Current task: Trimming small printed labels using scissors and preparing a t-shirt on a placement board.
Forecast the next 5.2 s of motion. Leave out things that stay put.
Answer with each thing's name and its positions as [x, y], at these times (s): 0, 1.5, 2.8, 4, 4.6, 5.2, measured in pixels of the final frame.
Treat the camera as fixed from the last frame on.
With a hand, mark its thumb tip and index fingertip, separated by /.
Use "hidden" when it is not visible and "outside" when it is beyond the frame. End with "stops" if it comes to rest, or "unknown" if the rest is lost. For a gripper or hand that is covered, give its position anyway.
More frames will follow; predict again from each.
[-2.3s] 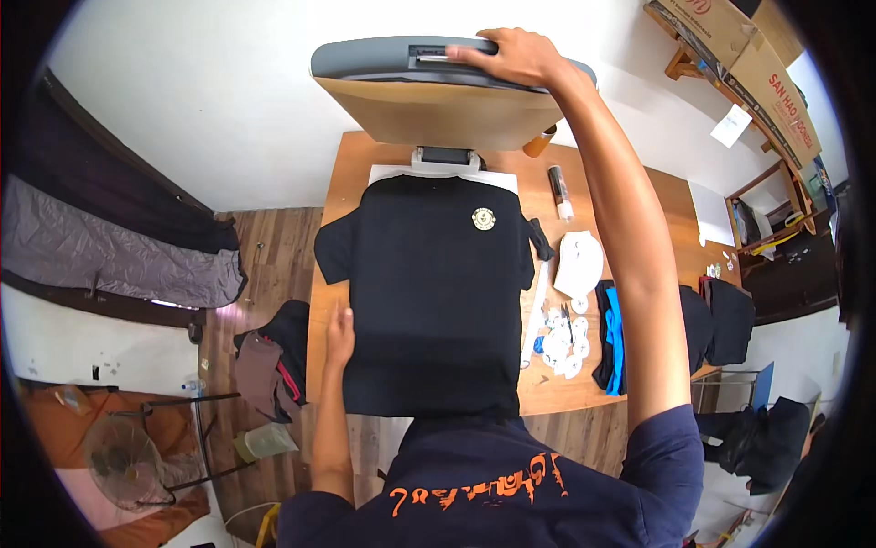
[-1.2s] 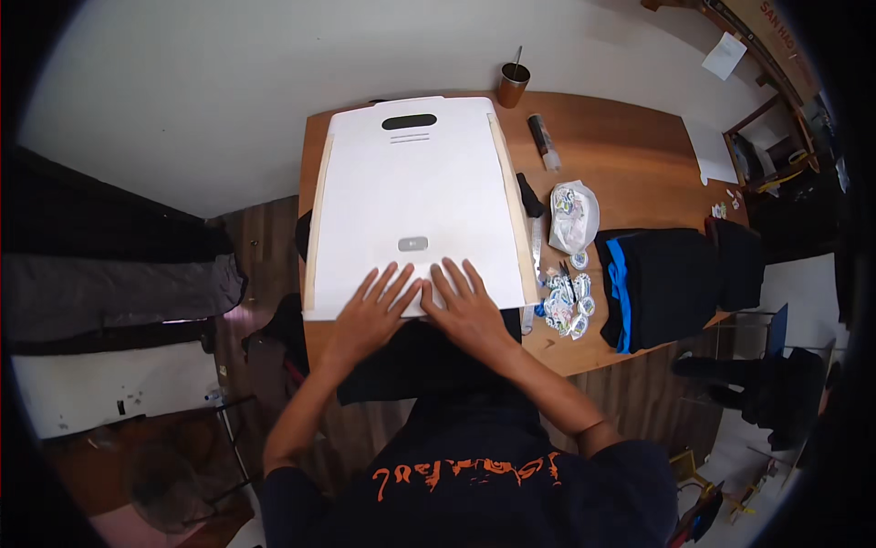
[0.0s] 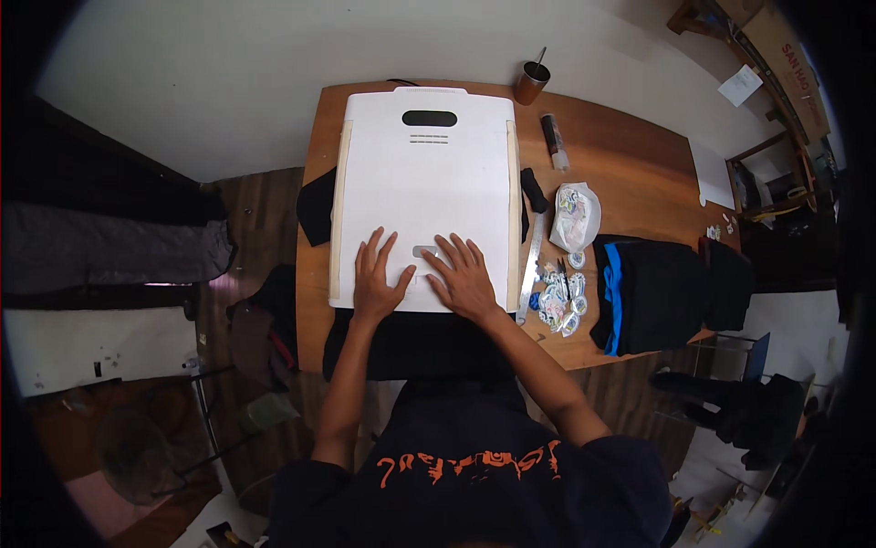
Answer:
white plastic bag of scraps: [575, 216] [567, 209] [478, 254] stops
black scissors: [565, 281] hidden [566, 293] [580, 316] [577, 306] [571, 304]
left hand: [405, 262]/[389, 231] [369, 247]/[359, 228] [383, 251]/[373, 232] [380, 248]/[370, 230] [381, 250]/[371, 232] [413, 287]/[406, 273]
right hand: [426, 274]/[422, 248] [548, 233]/[543, 232] [553, 304]/[552, 305] [560, 306]/[563, 303] [543, 295]/[552, 290] [542, 292]/[548, 287]

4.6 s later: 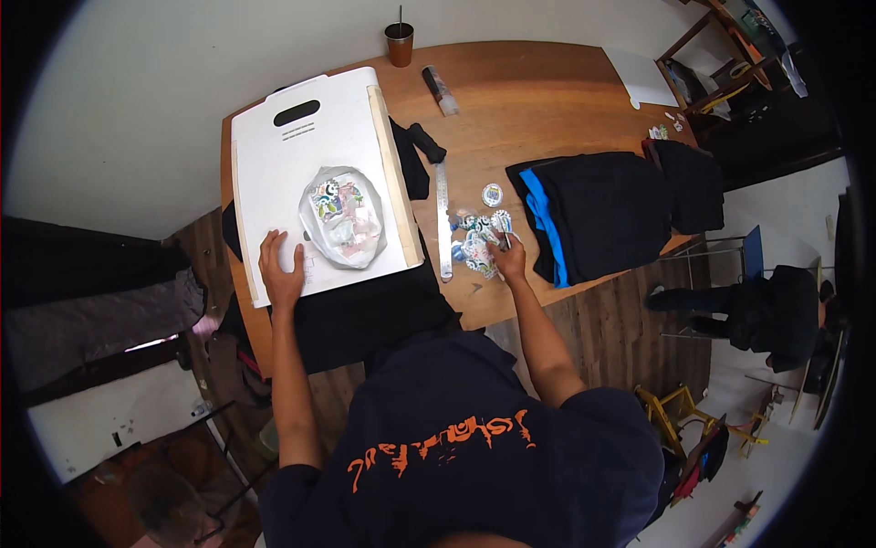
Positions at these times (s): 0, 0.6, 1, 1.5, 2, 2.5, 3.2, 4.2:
black scissors: [505, 241] [499, 240] [511, 237] [503, 233] [515, 212] [439, 214] [422, 218] [395, 247]
round printed label with blue arc: hidden hidden hidden hidden [500, 214] [415, 223] [383, 233] [356, 234]
left hand: [293, 242]/[279, 229] [322, 267]/[309, 255] [373, 298]/[364, 288] [399, 300]/[394, 289] [411, 290]/[406, 274] [403, 237]/[397, 222] [375, 240]/[367, 225] [364, 241]/[348, 217]
right hand: [482, 241]/[491, 233] [480, 238]/[486, 232] [489, 234]/[491, 233] [482, 230]/[491, 228] [486, 207]/[491, 211] [411, 224]/[409, 228] [395, 235]/[397, 239] [402, 248]/[391, 271]

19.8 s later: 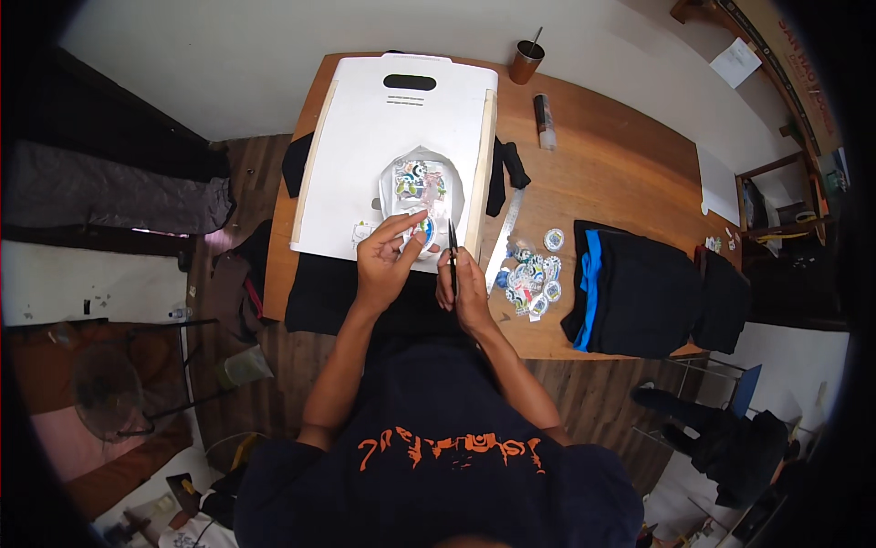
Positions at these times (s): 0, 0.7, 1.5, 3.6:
black scissors: [453, 245] [446, 252] [440, 254] [438, 261]
left hand: [421, 232]/[423, 206] [414, 235]/[412, 207] [412, 232]/[401, 204] [419, 236]/[397, 195]
right hand: [460, 250]/[435, 263] [451, 255]/[427, 266] [445, 261]/[422, 272] [445, 266]/[426, 281]

